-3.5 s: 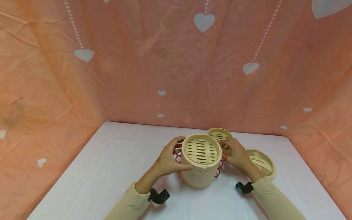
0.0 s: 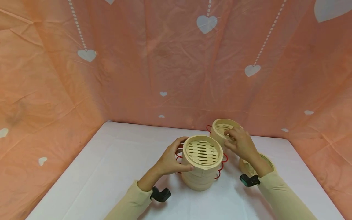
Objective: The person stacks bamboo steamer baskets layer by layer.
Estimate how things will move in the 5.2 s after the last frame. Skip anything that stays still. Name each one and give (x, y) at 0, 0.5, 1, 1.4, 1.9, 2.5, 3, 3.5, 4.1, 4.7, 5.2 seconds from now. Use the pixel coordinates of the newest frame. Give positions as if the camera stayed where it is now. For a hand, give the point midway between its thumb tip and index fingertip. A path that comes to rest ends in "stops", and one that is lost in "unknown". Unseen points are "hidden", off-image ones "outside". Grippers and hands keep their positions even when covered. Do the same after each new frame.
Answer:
bamboo steamer basket with red handles: (225, 131) (226, 128) (226, 125) (224, 123) (220, 124) (212, 131) (207, 137) (206, 138) (205, 139) stops
right hand: (223, 139) (225, 136) (225, 132) (224, 131) (219, 133) (211, 142) (204, 148) (202, 150) (200, 152) stops

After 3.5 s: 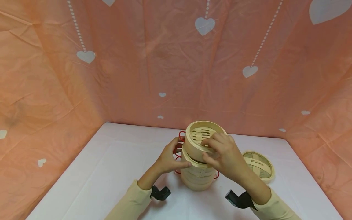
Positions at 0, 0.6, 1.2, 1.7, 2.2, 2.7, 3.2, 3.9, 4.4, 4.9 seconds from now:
left hand: (188, 152) (188, 151) (188, 152) (188, 153) (188, 152) (187, 152) (188, 152) (187, 142) (188, 139) (190, 140)
right hand: (201, 150) (199, 152) (197, 154) (198, 155) (198, 155) (198, 155) (202, 152) (223, 140) (234, 140) (238, 147)

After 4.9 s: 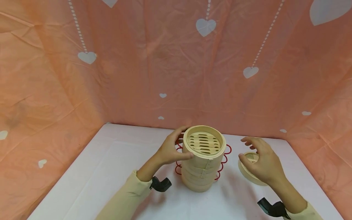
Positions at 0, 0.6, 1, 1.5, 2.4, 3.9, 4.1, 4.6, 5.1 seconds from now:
right hand: (239, 148) (243, 161) (244, 167) (246, 170) (248, 173) (247, 176) (248, 175) (249, 173) (248, 168)

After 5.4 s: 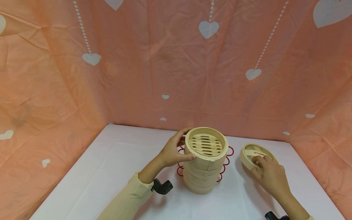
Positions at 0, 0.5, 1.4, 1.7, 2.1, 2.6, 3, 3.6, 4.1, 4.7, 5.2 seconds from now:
woven bamboo steamer lid: (258, 159) (257, 149) (251, 135) (249, 132) (247, 129) (239, 126) (237, 125) (230, 126) (222, 128) (215, 130) (212, 132)
right hand: (252, 166) (252, 158) (248, 145) (246, 143) (244, 141) (237, 139) (235, 139) (228, 140) (222, 142) (216, 146) (213, 148)

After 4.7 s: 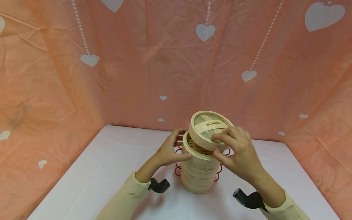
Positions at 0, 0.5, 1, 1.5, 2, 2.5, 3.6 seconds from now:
woven bamboo steamer lid: (212, 130) (209, 132) (208, 133) (207, 135) (206, 136) stops
right hand: (212, 145) (210, 148) (209, 149) (209, 150) (208, 151) stops

